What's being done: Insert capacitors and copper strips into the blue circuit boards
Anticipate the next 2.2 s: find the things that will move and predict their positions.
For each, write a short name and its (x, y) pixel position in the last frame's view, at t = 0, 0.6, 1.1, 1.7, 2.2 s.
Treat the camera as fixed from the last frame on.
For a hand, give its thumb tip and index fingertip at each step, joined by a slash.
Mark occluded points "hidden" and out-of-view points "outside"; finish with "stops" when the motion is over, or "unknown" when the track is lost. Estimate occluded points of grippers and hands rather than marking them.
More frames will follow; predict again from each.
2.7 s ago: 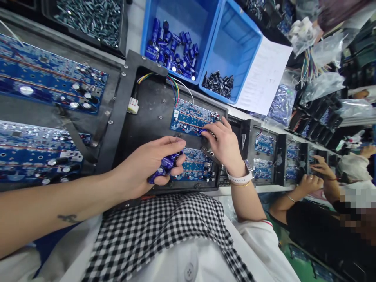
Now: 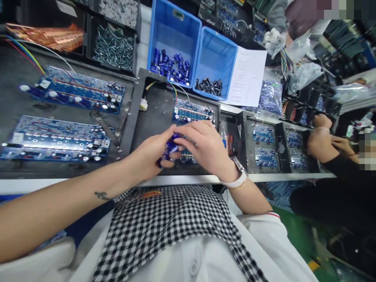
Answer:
bunch of blue capacitors: (169, 149) (177, 192) (174, 187) (171, 189) (168, 188)
left hand: (177, 129)/(180, 139) (192, 179)/(196, 182) (186, 173)/(190, 179) (177, 179)/(186, 179) (174, 174)/(179, 183)
right hand: (180, 138)/(175, 129) (200, 162)/(196, 159) (196, 168)/(191, 160) (188, 162)/(185, 159) (185, 167)/(180, 162)

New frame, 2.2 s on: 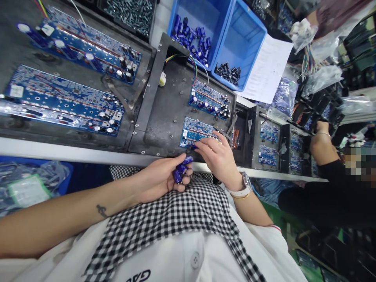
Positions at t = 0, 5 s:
left hand: (188, 157)/(193, 167) (202, 56)/(198, 45)

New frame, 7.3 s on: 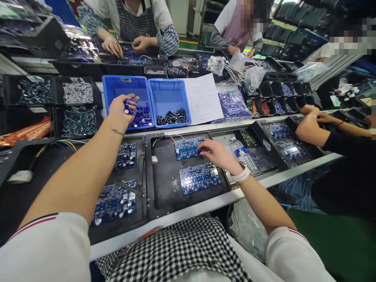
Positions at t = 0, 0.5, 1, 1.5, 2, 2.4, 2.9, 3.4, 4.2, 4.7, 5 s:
bunch of blue capacitors: (128, 107) (167, 179) (174, 186) (175, 187) (175, 186) (174, 188) (171, 189) (169, 187) (173, 189) (193, 235) (191, 228)
left hand: (133, 98)/(136, 97) (172, 159)/(179, 162) (180, 167)/(184, 160) (178, 169)/(178, 172) (174, 170)/(181, 172) (175, 168)/(181, 174) (174, 170)/(180, 175) (172, 170)/(174, 174) (176, 174)/(179, 177) (203, 218)/(207, 222) (198, 208)/(203, 211)
right hand: (201, 152)/(197, 151) (199, 153)/(195, 153) (184, 168)/(181, 162) (190, 154)/(187, 154) (189, 155)/(185, 156) (177, 164)/(176, 164) (179, 157)/(179, 157) (177, 159)/(178, 160) (179, 176)/(178, 174) (210, 186)/(205, 185) (211, 185)/(206, 185)

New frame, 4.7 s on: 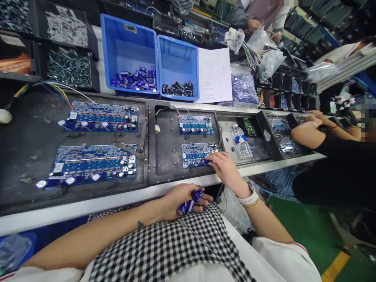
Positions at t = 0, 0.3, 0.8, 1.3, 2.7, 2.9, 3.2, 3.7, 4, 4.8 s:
bunch of blue capacitors: (190, 202) (189, 195) (191, 190) (189, 194) (155, 167) hidden hidden hidden hidden hidden
bunch of black capacitors: hidden hidden hidden hidden hidden hidden hidden hidden (184, 89) (172, 95)
left hand: (201, 188)/(205, 192) (198, 179)/(203, 182) (197, 174)/(201, 179) (193, 181)/(201, 182) (172, 147)/(170, 158) (142, 59)/(145, 63) (180, 85)/(178, 77) (185, 92)/(183, 87) (185, 83)/(183, 83) (178, 88)/(178, 87)
right hand: (210, 162)/(206, 161) (211, 162)/(206, 161) (205, 171)/(199, 164) (201, 164)/(195, 163) (189, 166)/(186, 164) (188, 165)/(185, 166) (185, 169)/(181, 169) (198, 96)/(190, 95) (188, 95)/(185, 97) (212, 125)/(207, 126)

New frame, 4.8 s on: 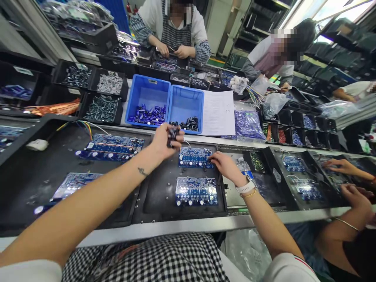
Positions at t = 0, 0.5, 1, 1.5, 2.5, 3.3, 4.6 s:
bunch of black capacitors: (173, 135) (193, 182) (194, 184) (201, 188) (203, 187) (202, 187) (196, 193)
left hand: (178, 130)/(179, 129) (200, 169)/(202, 171) (200, 172)/(203, 172) (207, 178)/(211, 178) (207, 170)/(209, 179) (207, 171)/(213, 177) (201, 174)/(201, 181)
right hand: (213, 160)/(208, 160) (212, 159)/(206, 159) (211, 160)/(204, 160) (215, 166)/(211, 166) (209, 174)/(208, 170) (218, 160)/(212, 160) (218, 164)/(216, 165)

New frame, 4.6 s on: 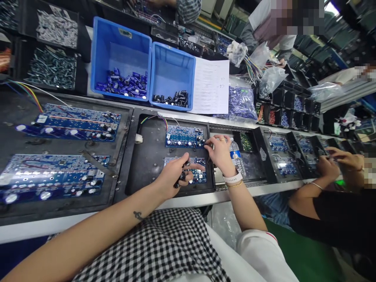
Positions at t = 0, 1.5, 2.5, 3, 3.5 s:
bunch of black capacitors: (183, 174) (185, 208) (189, 214) (182, 213) (185, 209)
left hand: (189, 155)/(189, 162) (197, 185)/(199, 194) (202, 198)/(205, 202) (200, 192)/(201, 200) (198, 192)/(200, 196)
right hand: (207, 144)/(205, 145) (206, 172)/(199, 170) (209, 183)/(202, 181) (206, 182)/(200, 179) (206, 188)/(201, 180)

